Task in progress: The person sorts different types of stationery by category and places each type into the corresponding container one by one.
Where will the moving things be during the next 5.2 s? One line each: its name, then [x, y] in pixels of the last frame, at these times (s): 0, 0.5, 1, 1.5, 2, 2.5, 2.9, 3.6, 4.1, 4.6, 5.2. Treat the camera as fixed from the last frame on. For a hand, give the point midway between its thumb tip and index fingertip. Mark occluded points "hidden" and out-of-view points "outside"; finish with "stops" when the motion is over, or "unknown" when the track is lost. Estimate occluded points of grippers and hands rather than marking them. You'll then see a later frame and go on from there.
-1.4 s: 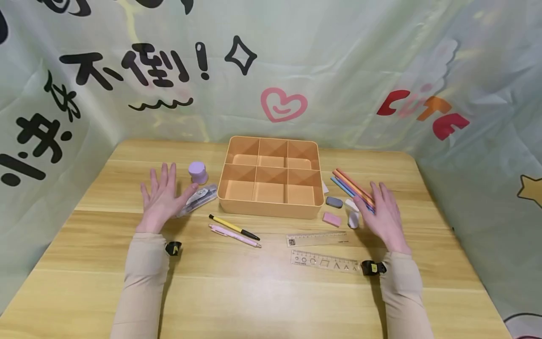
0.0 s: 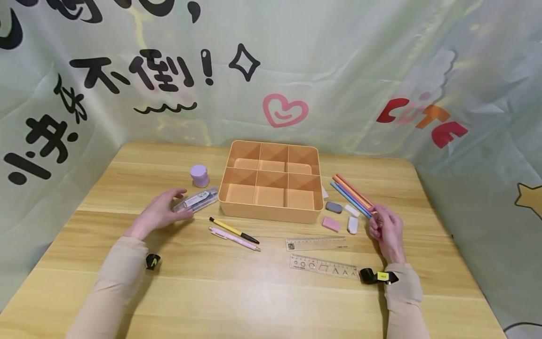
clear plastic compass case: [197, 202] [199, 201] [198, 200] [195, 195] [189, 184] [201, 166] [215, 157] [233, 157] [239, 161] stops
left hand: [193, 203] [197, 204] [197, 203] [190, 198] [187, 186] [197, 167] [211, 156] [233, 154] [240, 159] [240, 161] [231, 149]
right hand: [379, 209] [377, 210] [377, 210] [372, 208] [347, 200] [325, 185] stops

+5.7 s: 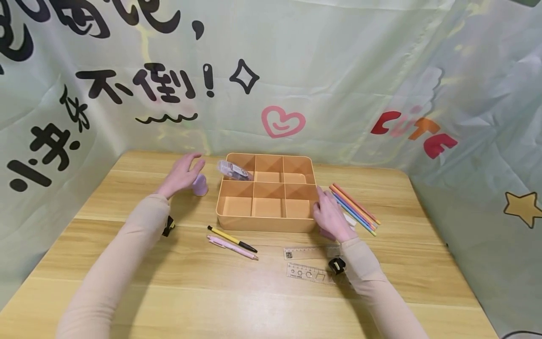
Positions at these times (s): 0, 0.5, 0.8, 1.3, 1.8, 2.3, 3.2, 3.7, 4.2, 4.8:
purple round pencil sharpener: [200, 186] [200, 186] [200, 186] [200, 184] [201, 185] [194, 175] [230, 190] [235, 198] stops
left hand: [205, 156] [199, 170] [200, 174] [207, 178] [207, 178] [199, 170] [240, 190] [244, 199] stops

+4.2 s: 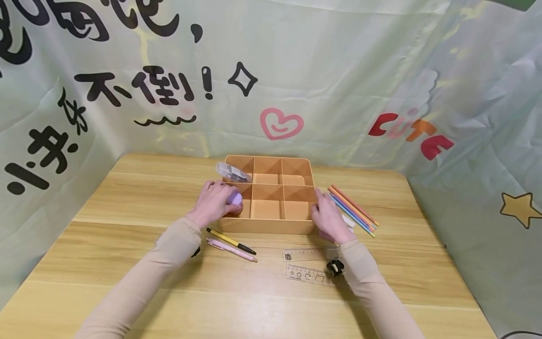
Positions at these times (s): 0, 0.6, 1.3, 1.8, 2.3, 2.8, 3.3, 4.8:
left hand: [244, 201] [244, 202] [242, 192] [233, 190] stops
right hand: [320, 195] [320, 196] [320, 196] [321, 196] [336, 190] [368, 199] [378, 215] unknown

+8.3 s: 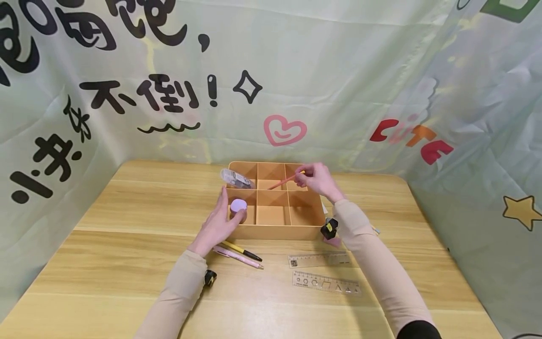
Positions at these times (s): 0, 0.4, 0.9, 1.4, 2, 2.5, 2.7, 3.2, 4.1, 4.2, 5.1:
orange pencil with blue end: [353, 210] [353, 210] [353, 210] [353, 210] [353, 210] [355, 211] [354, 211] [356, 209] [367, 192] [367, 192] [359, 178]
right hand: [300, 176] [312, 170] [362, 194] [371, 216] [372, 219] [372, 220] [372, 220] [372, 221] [379, 215] [380, 213] [377, 190]

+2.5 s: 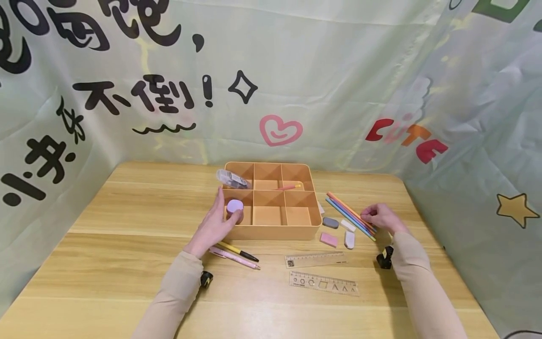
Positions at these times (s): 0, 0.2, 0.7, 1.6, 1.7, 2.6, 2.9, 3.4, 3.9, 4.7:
orange pencil with blue end: [350, 210] [350, 210] [352, 208] [362, 191] [362, 191] [354, 177] [350, 173] [335, 168] [329, 168] [309, 168]
right hand: [368, 219] [369, 219] [368, 220] [376, 214] [376, 212] [373, 189] [369, 179] [353, 170] [343, 168] [325, 167]

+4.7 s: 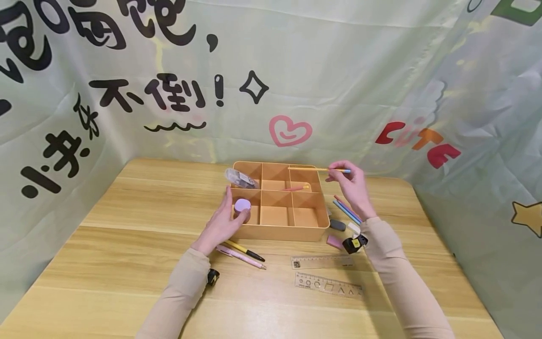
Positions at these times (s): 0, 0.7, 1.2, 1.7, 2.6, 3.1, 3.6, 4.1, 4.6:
orange pencil with blue end: [320, 169] [309, 175] [302, 178] [295, 180] [292, 183] [289, 186] stops
right hand: [335, 169] [322, 174] [311, 177] [305, 180] [302, 182] [300, 184] [301, 184] [329, 183] [361, 207]

